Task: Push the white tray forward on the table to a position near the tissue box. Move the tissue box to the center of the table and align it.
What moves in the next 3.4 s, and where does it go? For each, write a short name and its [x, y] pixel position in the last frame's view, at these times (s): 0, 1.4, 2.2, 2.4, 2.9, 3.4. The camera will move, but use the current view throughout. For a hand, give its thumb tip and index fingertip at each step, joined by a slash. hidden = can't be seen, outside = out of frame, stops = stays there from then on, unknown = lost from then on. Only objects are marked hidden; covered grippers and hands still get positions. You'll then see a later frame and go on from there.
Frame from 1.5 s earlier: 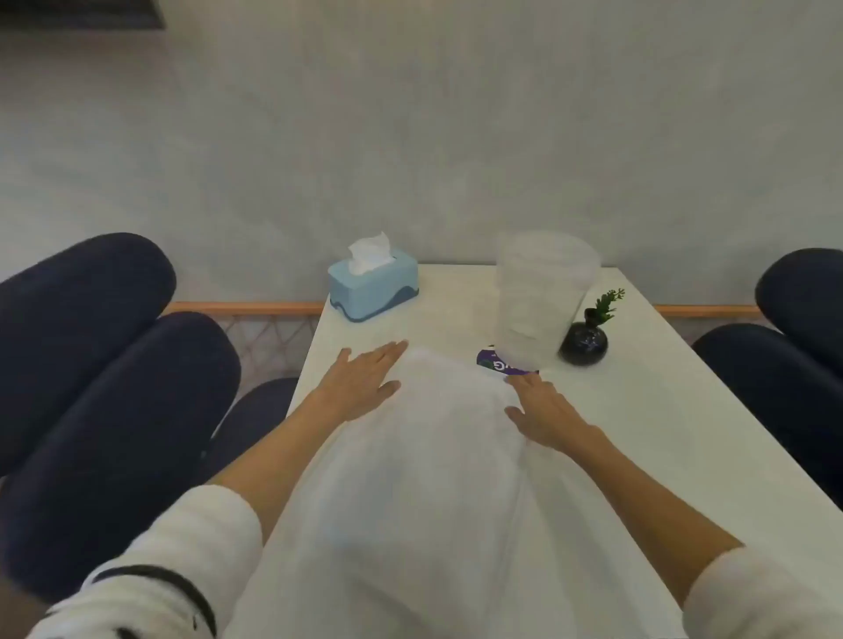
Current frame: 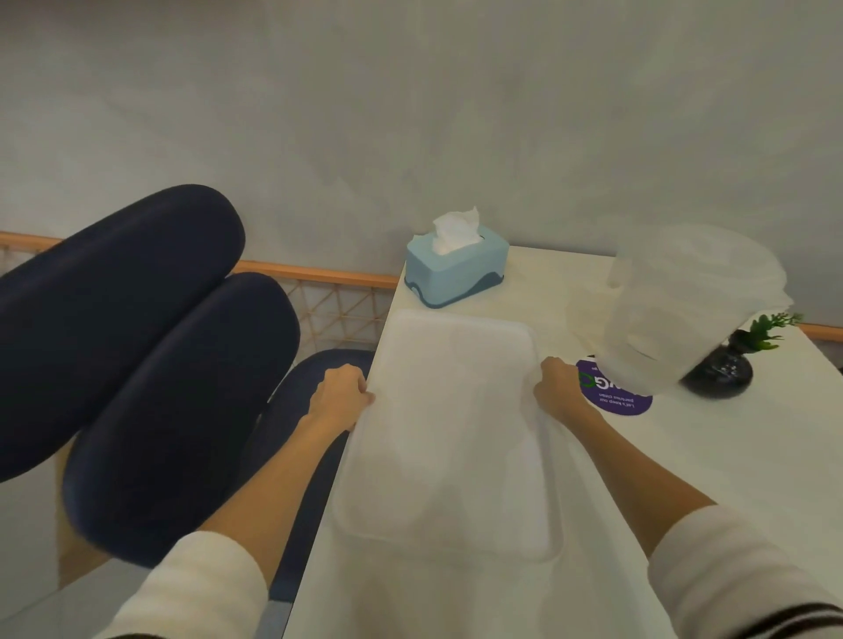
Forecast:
left hand: [370, 394]/[364, 394] [401, 247]/[381, 241] [426, 247]/[422, 254] [429, 233]/[429, 244] [433, 219]/[435, 229] [430, 214]/[432, 231]
right hand: [551, 385]/[548, 379] [519, 235]/[516, 221] [493, 238]/[498, 239] [492, 239]/[505, 232] [487, 233]/[500, 228] [485, 232]/[501, 230]

